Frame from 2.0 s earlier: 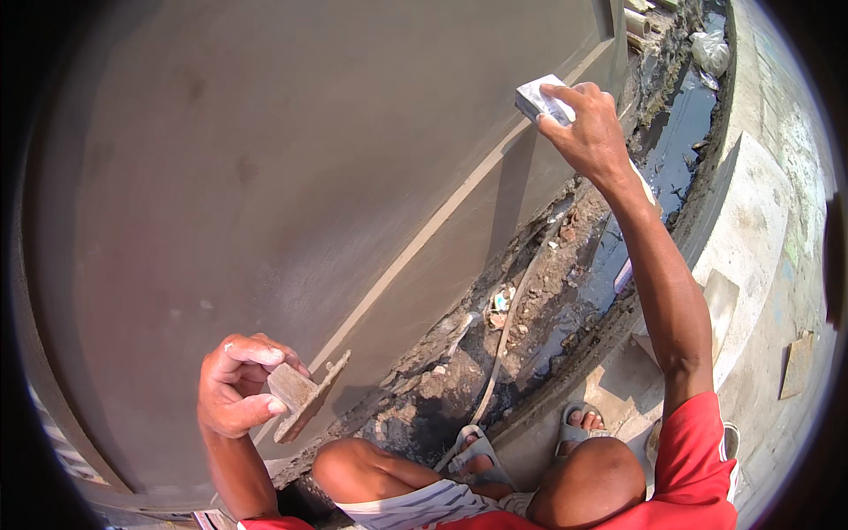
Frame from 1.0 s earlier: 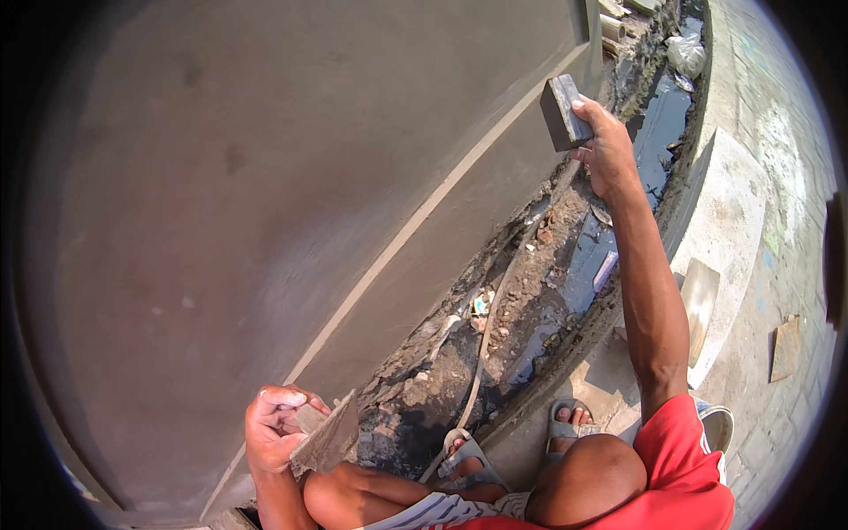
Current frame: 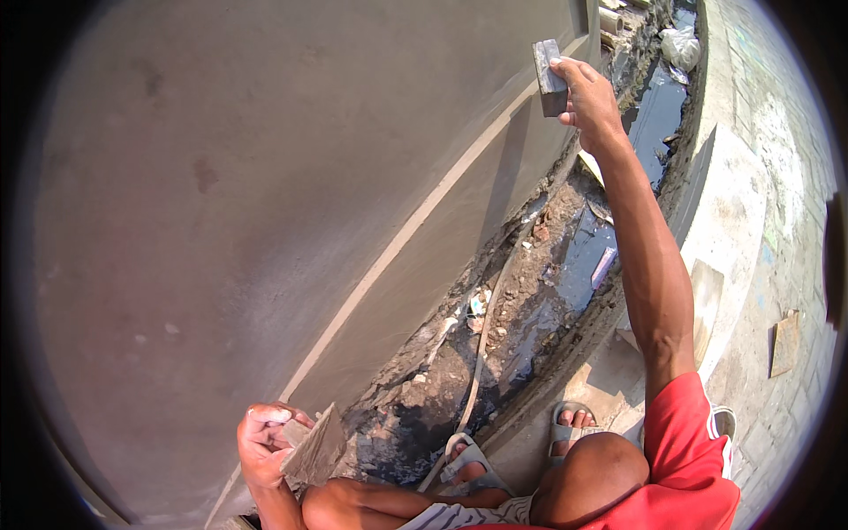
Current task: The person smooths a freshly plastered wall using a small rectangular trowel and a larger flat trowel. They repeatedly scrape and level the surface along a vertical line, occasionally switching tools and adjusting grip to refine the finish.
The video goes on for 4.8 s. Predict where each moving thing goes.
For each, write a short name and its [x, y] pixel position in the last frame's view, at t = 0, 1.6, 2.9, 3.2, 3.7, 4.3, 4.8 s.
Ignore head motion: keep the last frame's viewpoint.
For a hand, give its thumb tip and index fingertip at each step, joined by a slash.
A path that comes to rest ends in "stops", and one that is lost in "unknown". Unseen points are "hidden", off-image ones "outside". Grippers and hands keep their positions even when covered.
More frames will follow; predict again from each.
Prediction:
small dark sponge block: [551, 77] [592, 46] [515, 116] [518, 168] [527, 123] [540, 117] [554, 140]
cement-coated flat wooden trowel: [313, 448] [306, 434] [298, 445] [297, 441] [297, 438] [296, 432] [296, 431]
left hand: [296, 455]/[275, 413] [288, 417]/[260, 399] [283, 436]/[255, 411] [285, 434]/[257, 408] [287, 437]/[255, 405] [285, 428]/[255, 396] [282, 428]/[253, 394]
right hand: [555, 63]/[553, 64] [603, 27]/[599, 40] [507, 118]/[538, 103] [512, 172]/[533, 159] [517, 133]/[540, 124] [531, 121]/[558, 118] [551, 137]/[565, 141]

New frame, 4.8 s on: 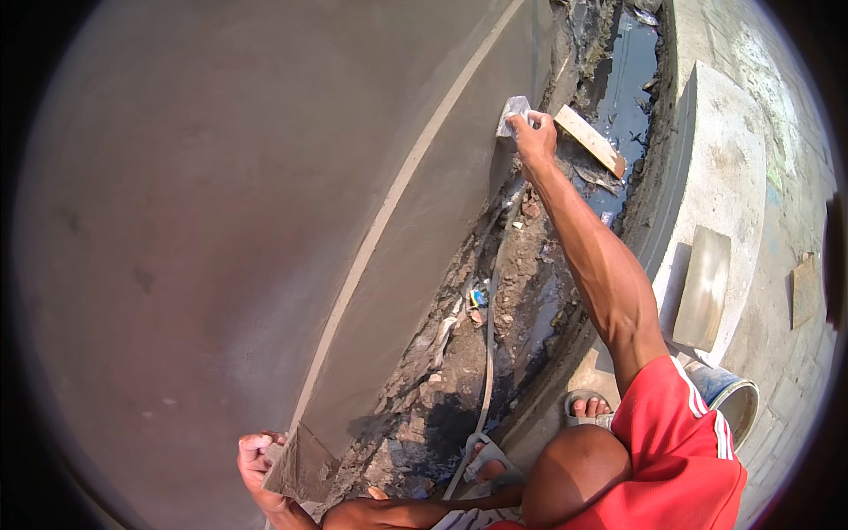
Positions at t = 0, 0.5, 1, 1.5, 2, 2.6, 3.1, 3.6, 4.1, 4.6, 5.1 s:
small dark sponge block: [514, 117] [516, 72] [521, 22] [552, 111] [591, 9] [652, 229] [768, 223] [750, 242] [743, 246] stops
cement-coated flat wooden trowel: [301, 465] [303, 471] [310, 472] [385, 370] [507, 297] [557, 269] [654, 228] [714, 168] [713, 182] [707, 194] [707, 194]
left hand: [287, 464]/[257, 438] [290, 463]/[261, 443] [286, 459]/[261, 442] [366, 386]/[363, 320] [481, 294]/[483, 255] [545, 258]/[560, 229] [639, 227]/[639, 195] [699, 174]/[695, 153] [696, 191]/[690, 175] [691, 208]/[675, 189] [577, 296]/[565, 277]
right hand: [509, 114]/[527, 114] [512, 66]/[529, 63] [518, 24]/[537, 26] [563, 97]/[556, 104] outside [680, 187]/[661, 203] [789, 216]/[772, 216] [766, 243]/[753, 244] [765, 254]/[760, 250] [776, 246]/[770, 247] [768, 344]/[777, 366]

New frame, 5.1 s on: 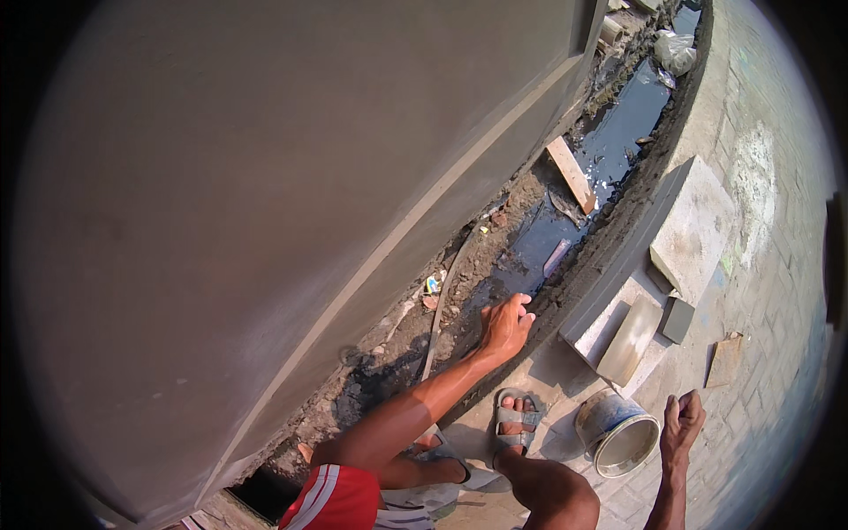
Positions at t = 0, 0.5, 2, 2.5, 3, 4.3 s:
left hand: [532, 316]/[526, 299] [306, 518]/[314, 519] outside unknown
right hand: [674, 397]/[678, 415] outside/[637, 521] unknown

